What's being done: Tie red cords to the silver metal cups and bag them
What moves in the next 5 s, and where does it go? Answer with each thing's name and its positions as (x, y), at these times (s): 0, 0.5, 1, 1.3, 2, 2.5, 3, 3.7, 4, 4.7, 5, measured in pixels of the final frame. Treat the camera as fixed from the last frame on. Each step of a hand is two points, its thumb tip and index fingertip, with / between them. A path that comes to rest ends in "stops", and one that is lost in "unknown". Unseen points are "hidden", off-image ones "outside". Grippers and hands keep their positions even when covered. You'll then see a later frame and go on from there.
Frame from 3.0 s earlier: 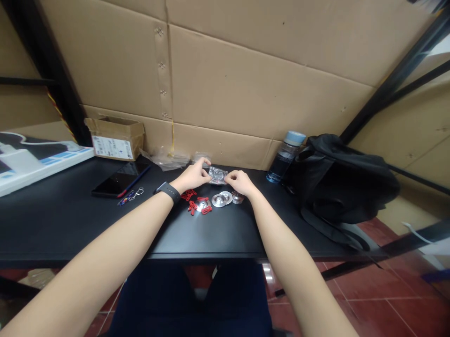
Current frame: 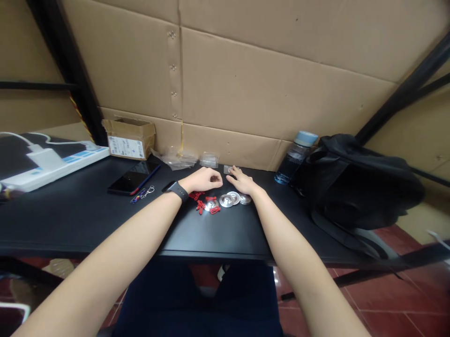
silver metal cup: (226, 200) (228, 200) (228, 197) (228, 194) (228, 191) (227, 191) (230, 190) (233, 188) (233, 187) (233, 186) (232, 181)
silver metal cup: (245, 198) (243, 191) (243, 191) (240, 190) (239, 190) (239, 189) (241, 189) hidden hidden (235, 193) (235, 193)
left hand: (222, 185)/(222, 186) (228, 202)/(232, 197) (229, 204)/(233, 194) (230, 202)/(235, 191) (229, 197)/(235, 191) (223, 196)/(234, 190) (227, 196)/(236, 189) (235, 193)/(233, 189) (236, 193)/(236, 190) (235, 194)/(238, 186) (235, 187)/(235, 180)
right hand: (227, 177)/(227, 171) (241, 205)/(234, 192) (243, 204)/(238, 194) (238, 203)/(235, 191) (236, 202)/(231, 188) (236, 201)/(231, 188) (240, 201)/(231, 186) (236, 199)/(229, 185) (235, 198)/(232, 186) (234, 197)/(230, 185) (233, 192)/(230, 179)

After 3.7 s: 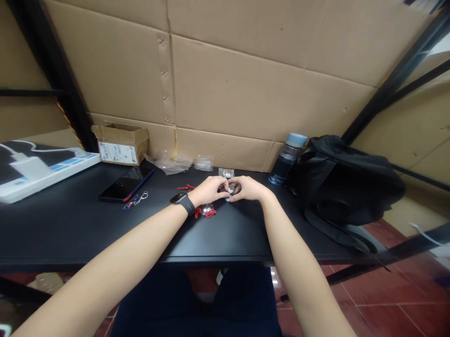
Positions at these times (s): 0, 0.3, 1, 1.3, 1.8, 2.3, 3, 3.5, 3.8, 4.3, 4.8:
silver metal cup: (228, 190) (228, 189) (227, 188) (227, 183) (230, 179) (222, 170) stops
left hand: (230, 195)/(228, 191) (230, 195)/(230, 192) (230, 197)/(232, 188) (229, 190)/(229, 182) (233, 184)/(229, 180) (228, 176)/(227, 162) (228, 177)/(230, 162) (228, 178)/(229, 163) stops
right hand: (231, 202)/(224, 188) (230, 201)/(226, 189) (229, 199)/(225, 188) (228, 194)/(225, 181) (235, 191)/(231, 177) (226, 174)/(228, 166) (230, 174)/(229, 167) stops

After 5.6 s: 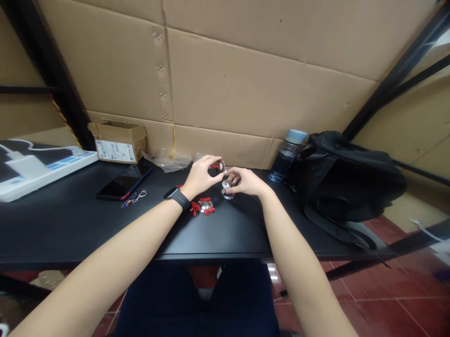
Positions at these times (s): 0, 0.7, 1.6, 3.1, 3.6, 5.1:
silver metal cup: (219, 167) (224, 188) (227, 191) (224, 180) (225, 171) (218, 168)
red cord: hidden hidden hidden (229, 179) (230, 173) (221, 166)
left hand: (223, 173)/(224, 159) (225, 195)/(228, 184) (230, 197)/(232, 191) (229, 193)/(229, 183) (225, 176)/(221, 177) (220, 170)/(220, 170)
right hand: (228, 193)/(225, 177) (233, 200)/(226, 183) (232, 201)/(225, 186) (230, 184)/(230, 186) (229, 175)/(230, 175) (223, 181)/(223, 181)

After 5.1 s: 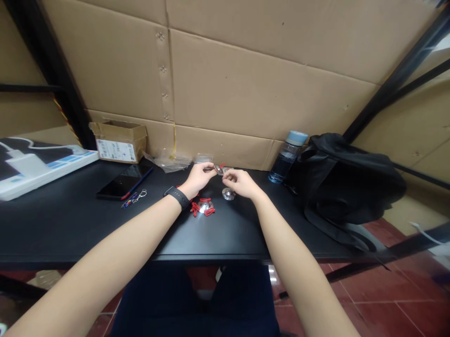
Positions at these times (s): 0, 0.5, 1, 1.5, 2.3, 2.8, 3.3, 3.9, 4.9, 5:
silver metal cup: (218, 169) (211, 163) (213, 163) (213, 163) (209, 159) stops
silver metal cup: (205, 207) (205, 207) (205, 207) (205, 207) (204, 208) (211, 199) hidden hidden hidden hidden
red cord: (221, 167) (216, 158) (218, 159) (218, 158) (213, 153) (213, 152) (212, 152) (212, 152) (215, 154) (215, 155)
left hand: (220, 171)/(220, 171) (216, 165)/(214, 166) (217, 166)/(216, 166) (216, 165)/(215, 164) (211, 161)/(210, 161) (211, 160)/(209, 161) (209, 158)/(208, 158) (210, 159)/(208, 159) (212, 162)/(211, 160) (212, 162)/(211, 161)
right hand: (224, 182)/(223, 182) (216, 190)/(208, 186) (209, 193)/(203, 192) (203, 193)/(199, 192) (197, 202)/(191, 191) (210, 192)/(208, 187) (191, 215)/(182, 198) (192, 203)/(190, 198) (207, 195)/(198, 194) (207, 194)/(198, 194)

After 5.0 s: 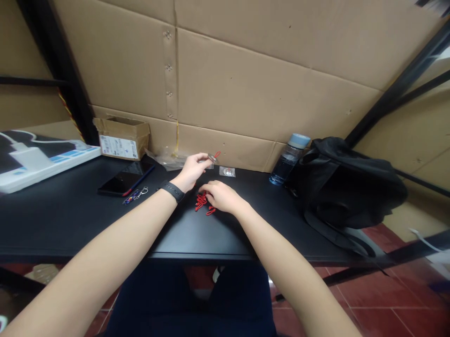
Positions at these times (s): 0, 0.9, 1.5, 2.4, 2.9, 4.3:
silver metal cup: (212, 159) (212, 160) (213, 162) (215, 163) (221, 169) (221, 171)
red cord: (218, 154) (218, 155) (219, 158) (221, 160) (222, 165) (223, 169)
left hand: (215, 162)/(214, 161) (215, 162)/(214, 162) (215, 165)/(215, 163) (216, 167)/(216, 166) (215, 169)/(215, 170) (223, 171)/(220, 170)
right hand: (208, 194)/(199, 193) (217, 185)/(210, 184) (222, 179)/(220, 175) (219, 179)/(221, 177) (221, 176)/(226, 177) (218, 177)/(221, 178)

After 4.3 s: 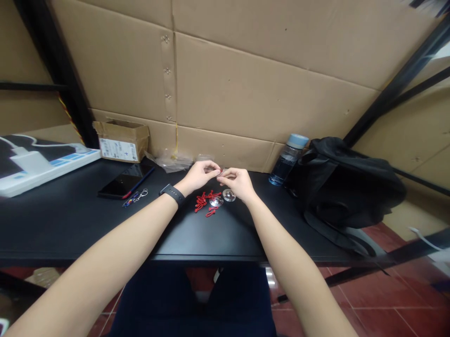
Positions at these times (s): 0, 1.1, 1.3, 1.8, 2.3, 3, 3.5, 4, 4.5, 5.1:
silver metal cup: (220, 172) (219, 171) (219, 172) (217, 173) (215, 177) (216, 192) stops
red cord: (222, 170) (224, 173) (224, 174) (224, 175) (219, 179) (219, 191) stops
left hand: (222, 172)/(220, 171) (223, 170)/(220, 171) (222, 167)/(222, 170) (220, 179)/(224, 171) (217, 180)/(219, 180) (220, 188)/(220, 188) (220, 193)/(219, 193) stops
right hand: (217, 178)/(220, 179) (222, 175)/(221, 173) (222, 175)/(222, 175) (222, 178)/(221, 178) (219, 182)/(217, 181) (231, 183)/(226, 185) (226, 197)/(223, 188) (227, 200)/(223, 189) stops

